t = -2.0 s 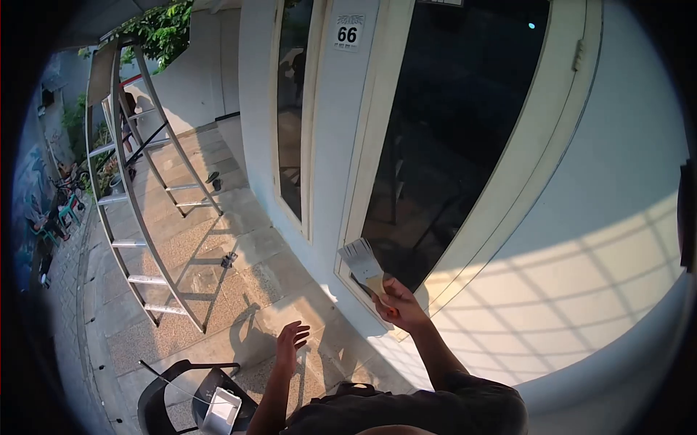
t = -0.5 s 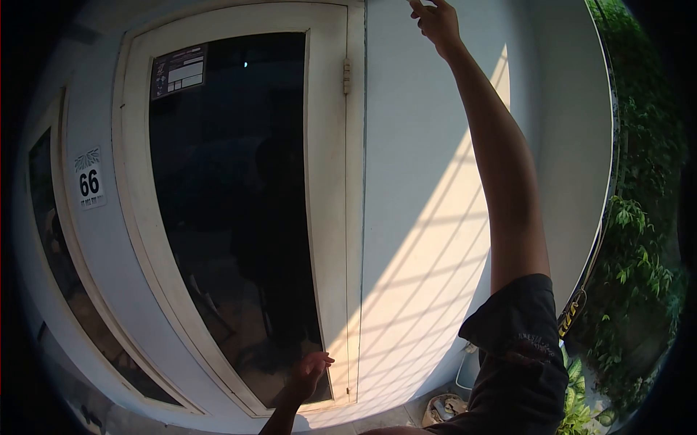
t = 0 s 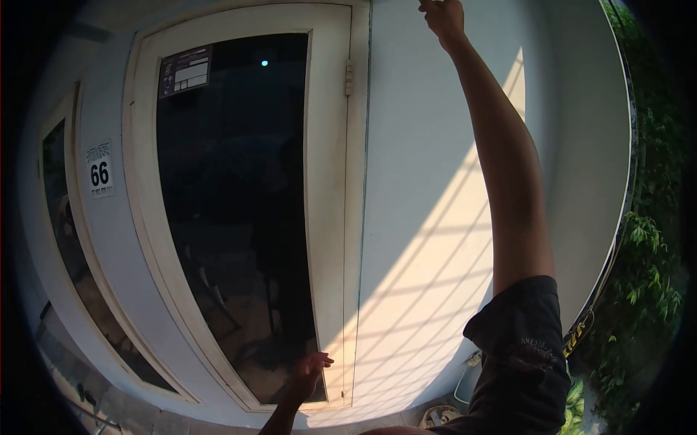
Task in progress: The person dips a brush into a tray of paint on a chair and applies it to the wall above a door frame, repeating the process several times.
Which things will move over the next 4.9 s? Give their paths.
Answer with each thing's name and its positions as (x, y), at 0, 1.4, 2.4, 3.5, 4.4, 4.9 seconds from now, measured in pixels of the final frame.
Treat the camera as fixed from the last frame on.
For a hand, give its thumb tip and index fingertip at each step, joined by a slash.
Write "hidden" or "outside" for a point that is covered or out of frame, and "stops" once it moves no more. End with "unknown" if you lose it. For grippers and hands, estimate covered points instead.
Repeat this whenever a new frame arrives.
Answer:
right hand: outside (440, 8)/(439, 5) (445, 11)/(443, 7) (454, 10)/(453, 4) outside outside

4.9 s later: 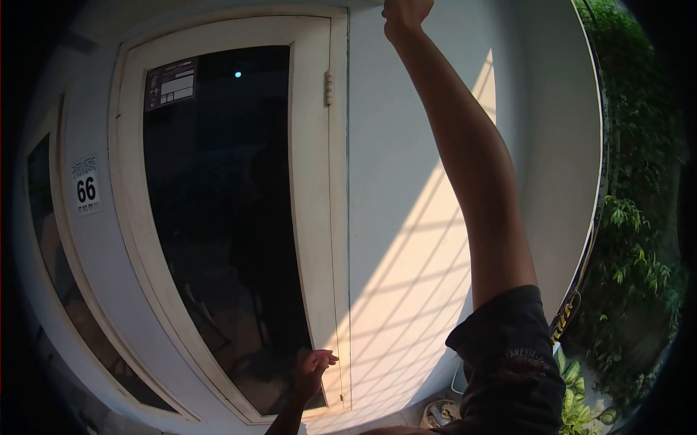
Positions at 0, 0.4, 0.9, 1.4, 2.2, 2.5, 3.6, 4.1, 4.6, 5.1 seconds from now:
wide paintbrush with pale handle: hidden hidden (416, 4) (427, 2) outside (387, 14) (321, 16) (401, 13) (403, 4) outside
left hand: (326, 358)/(331, 353) (321, 361)/(326, 357) (322, 363)/(327, 358) (322, 362)/(327, 357) (318, 372)/(322, 365) (323, 373)/(326, 366) (275, 371)/(278, 365) (287, 367)/(290, 360) (277, 370)/(280, 364) (279, 369)/(281, 362)
right hand: outside outside (424, 10)/(424, 4) outside (444, 5)/(447, 3) (392, 21)/(396, 19) (310, 15)/(315, 10) (398, 24)/(403, 22) (276, 7)/outside (400, 6)/(407, 5)

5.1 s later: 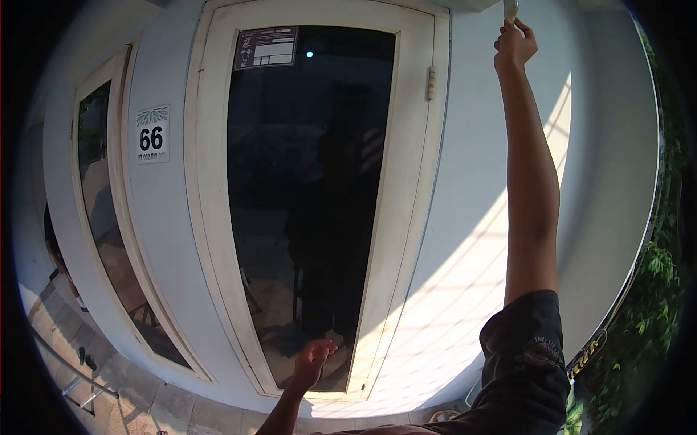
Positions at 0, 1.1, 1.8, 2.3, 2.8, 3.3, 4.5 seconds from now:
wide paintbrush with pale handle: (511, 10) (497, 28) (468, 4) (503, 12) (450, 26) (524, 353) outside
left hand: (327, 348)/(330, 342) (306, 352)/(310, 343) (309, 346)/(315, 343) (299, 354)/(302, 349) (324, 367)/(329, 362) (434, 408)/(439, 405) outside
right hand: (505, 20)/(510, 20) (485, 35)/(494, 37) (457, 3)/outside (491, 23)/(499, 24) (444, 32)/(450, 24) (518, 372)/(522, 367) outside

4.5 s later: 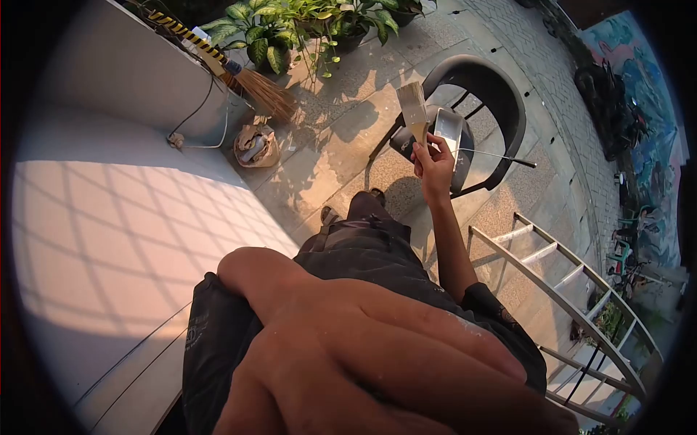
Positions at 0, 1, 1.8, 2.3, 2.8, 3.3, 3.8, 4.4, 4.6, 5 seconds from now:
wide paintbrush with pale handle: (416, 119) (491, 175) (477, 151) (478, 118) (463, 116) (458, 118) (454, 134) (467, 134) (473, 145) (474, 128)
left hand: (431, 434)/outside (603, 300)/(612, 299) (431, 100)/(420, 85) (419, 109)/(420, 88) (423, 107)/(422, 87) (423, 108)/(419, 89) (424, 108)/(420, 89) (424, 108)/(420, 89) (426, 109)/(422, 89) (410, 107)/(409, 90)
right hand: (417, 144)/(421, 134) (487, 194)/(489, 189) (471, 163)/(474, 163) (482, 121)/(483, 121) (462, 114)/(463, 116) (459, 116)/(460, 117) (455, 139)/(453, 135) (466, 139)/(469, 136) (479, 155)/(477, 158) (474, 147)/(473, 142)

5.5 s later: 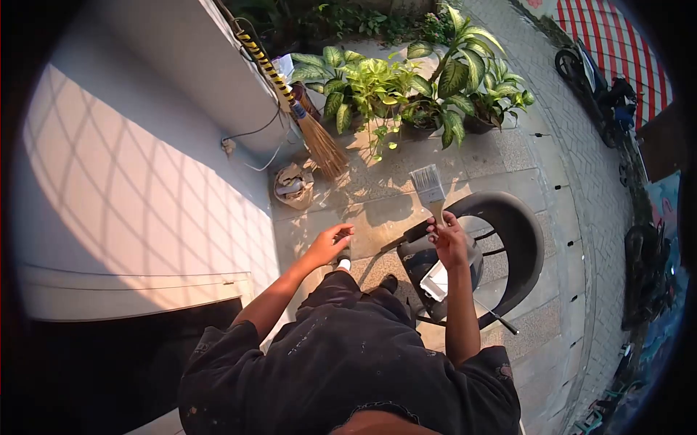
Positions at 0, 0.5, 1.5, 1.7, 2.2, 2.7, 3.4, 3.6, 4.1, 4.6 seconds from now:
wide paintbrush with pale handle: (431, 194) (320, 201) (44, 185) hidden hidden hidden hidden hidden hidden hidden
left hand: (348, 239)/(352, 226) (238, 289)/(234, 276) (80, 294)/(67, 286) (76, 273)/(63, 263) (82, 267)/(68, 259) (90, 308)/(80, 300) (103, 363)/(94, 357) stops
right hand: (440, 225)/(440, 213) (338, 232)/(335, 210) (57, 200)/(55, 183) unknown

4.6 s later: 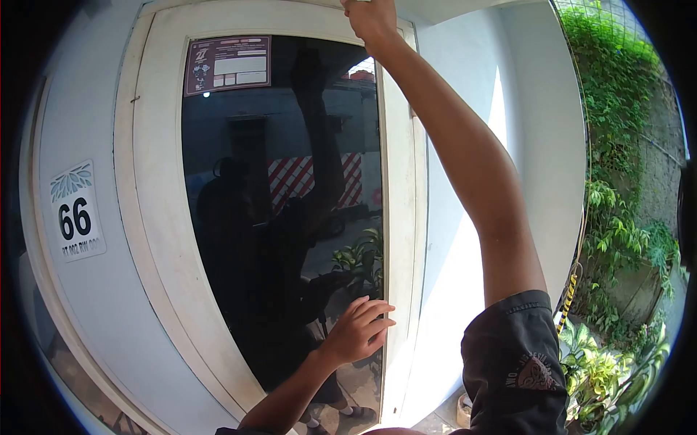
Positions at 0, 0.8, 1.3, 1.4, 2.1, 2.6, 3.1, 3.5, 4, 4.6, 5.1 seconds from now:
wide paintbrush with pale handle: (351, 2) (449, 4) (494, 13) (504, 19) (487, 31) (389, 314) outside outside outside outside hidden
left hand: (384, 330)/(393, 324) (406, 339)/(417, 334) (424, 336)/(433, 329) (431, 336)/(440, 329) (447, 353)/(454, 346) outside outside unknown
right hand: outside outside (490, 15)/(486, 10) (505, 26)/(503, 24) (487, 40)/(487, 39) (407, 333)/(400, 325) outside outside outside outside outside

